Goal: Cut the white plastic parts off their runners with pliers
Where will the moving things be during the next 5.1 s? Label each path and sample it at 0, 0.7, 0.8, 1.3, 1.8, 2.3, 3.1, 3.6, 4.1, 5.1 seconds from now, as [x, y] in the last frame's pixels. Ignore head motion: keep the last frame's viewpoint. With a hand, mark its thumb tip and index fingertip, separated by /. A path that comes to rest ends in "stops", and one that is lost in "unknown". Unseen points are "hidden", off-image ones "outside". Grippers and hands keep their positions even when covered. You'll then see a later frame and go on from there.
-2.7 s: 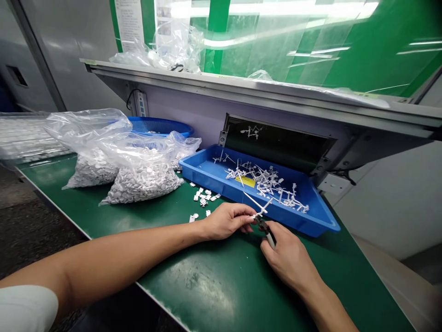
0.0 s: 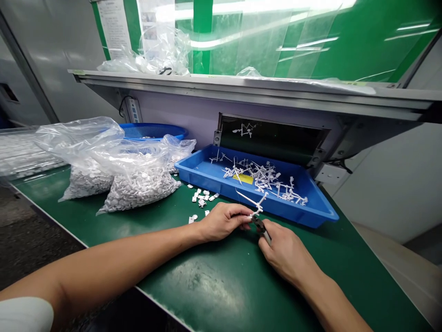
cutting pliers: [263, 231] [261, 222] [252, 220] [277, 215] [306, 210] [294, 215] [265, 227] [264, 229] [262, 232] hidden
white plastic runner: hidden hidden hidden hidden hidden [244, 167] [251, 195] [254, 199] [254, 204] [250, 215]
left hand: [252, 219]/[257, 218] [255, 219]/[260, 213] [232, 192]/[238, 188] [228, 159]/[230, 159] [245, 162]/[241, 159] [247, 164]/[245, 169] [246, 214]/[252, 211] [247, 218]/[253, 214] [247, 221]/[252, 219] [211, 137]/[210, 134]
right hand: [265, 237]/[260, 237] [259, 225]/[254, 212] [255, 228]/[251, 225] unknown

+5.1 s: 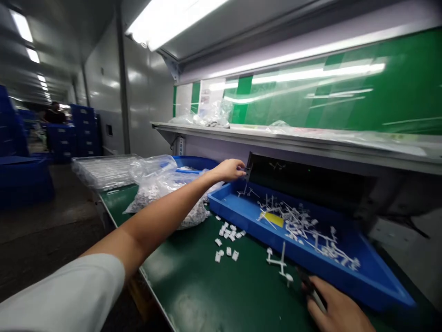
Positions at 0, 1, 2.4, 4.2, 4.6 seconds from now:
cutting pliers: hidden [314, 281] [300, 283] [324, 291] [321, 287]
white plastic runner: [280, 263] [287, 238] [296, 283] [279, 302] hidden
left hand: [244, 176]/[243, 172] [283, 245]/[283, 240] [286, 266]/[289, 262] [202, 173]/[204, 166] outside

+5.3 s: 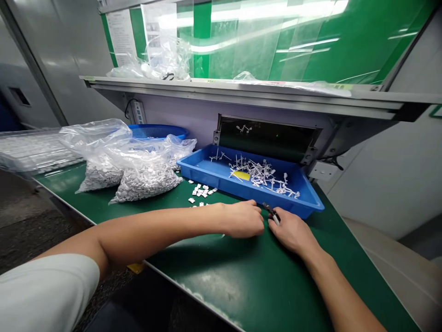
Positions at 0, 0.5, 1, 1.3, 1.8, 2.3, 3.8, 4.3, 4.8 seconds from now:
cutting pliers: [272, 214] [261, 210] [258, 212] [261, 210] [260, 211] [261, 210] [277, 218] [273, 215] [269, 212]
white plastic runner: hidden [251, 201] [256, 192] [258, 194] [262, 194] [263, 194] [300, 211] hidden hidden
left hand: [251, 229]/[250, 234] [245, 188]/[243, 189] [243, 190]/[242, 191] [248, 196]/[246, 197] [250, 195]/[249, 197] [250, 196]/[250, 197] [218, 191]/[224, 191] [226, 139]/[228, 140] [242, 130]/[241, 129]
right hand: [273, 219]/[273, 221] [261, 217]/[262, 219] [256, 216]/[258, 219] [258, 215]/[259, 217] [259, 215]/[257, 214] [258, 214]/[256, 213] [279, 225]/[279, 226] unknown

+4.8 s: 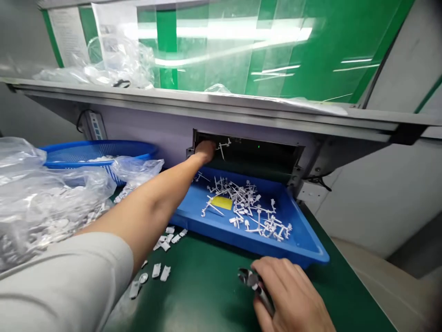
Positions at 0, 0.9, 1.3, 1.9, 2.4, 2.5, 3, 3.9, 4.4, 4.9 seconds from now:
cutting pliers: [258, 289] [241, 296] [241, 296] [242, 297] [239, 307] [250, 295] [262, 281] [250, 292] [253, 280] [265, 271]
white plastic runner: [222, 148] [232, 252] [235, 253] [237, 256] [226, 258] [226, 258] [226, 258] [241, 291] [220, 313] [220, 313]
left hand: [219, 149]/[218, 148] [210, 279]/[222, 276] [211, 278]/[224, 278] [213, 279]/[224, 280] [212, 277]/[224, 281] [205, 273]/[219, 268] [213, 259]/[211, 256] [228, 285]/[235, 272] [232, 280]/[235, 270] [56, 169]/[74, 159]
right hand: [263, 289]/[252, 273] [239, 303]/[233, 293] [241, 306]/[236, 299] [242, 306]/[239, 298] [240, 314]/[237, 328] [250, 302]/[247, 311] [267, 291]/[266, 300] [251, 299]/[240, 285] [252, 289]/[249, 295] [260, 286]/[260, 278]

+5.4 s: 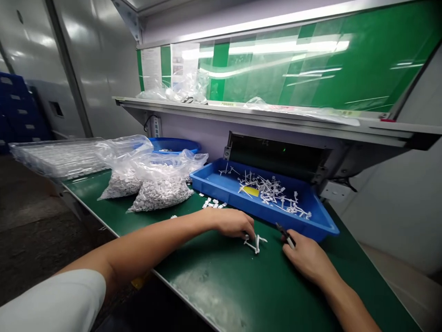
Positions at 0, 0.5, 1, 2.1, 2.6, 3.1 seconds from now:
cutting pliers: [286, 236] [269, 235] [268, 236] hidden hidden [307, 226]
white plastic runner: [255, 243] [257, 209] [258, 211] hidden hidden hidden
white plastic runner: [227, 171] [227, 171] [227, 171] [227, 171] [227, 171] [243, 180]
left hand: [247, 241]/[254, 244] [258, 217]/[257, 217] [258, 220]/[259, 221] [209, 146]/[208, 144] [230, 169]/[227, 167] [236, 179]/[232, 180]
right hand: [289, 245]/[286, 244] [271, 242]/[270, 244] [267, 242]/[267, 247] unknown

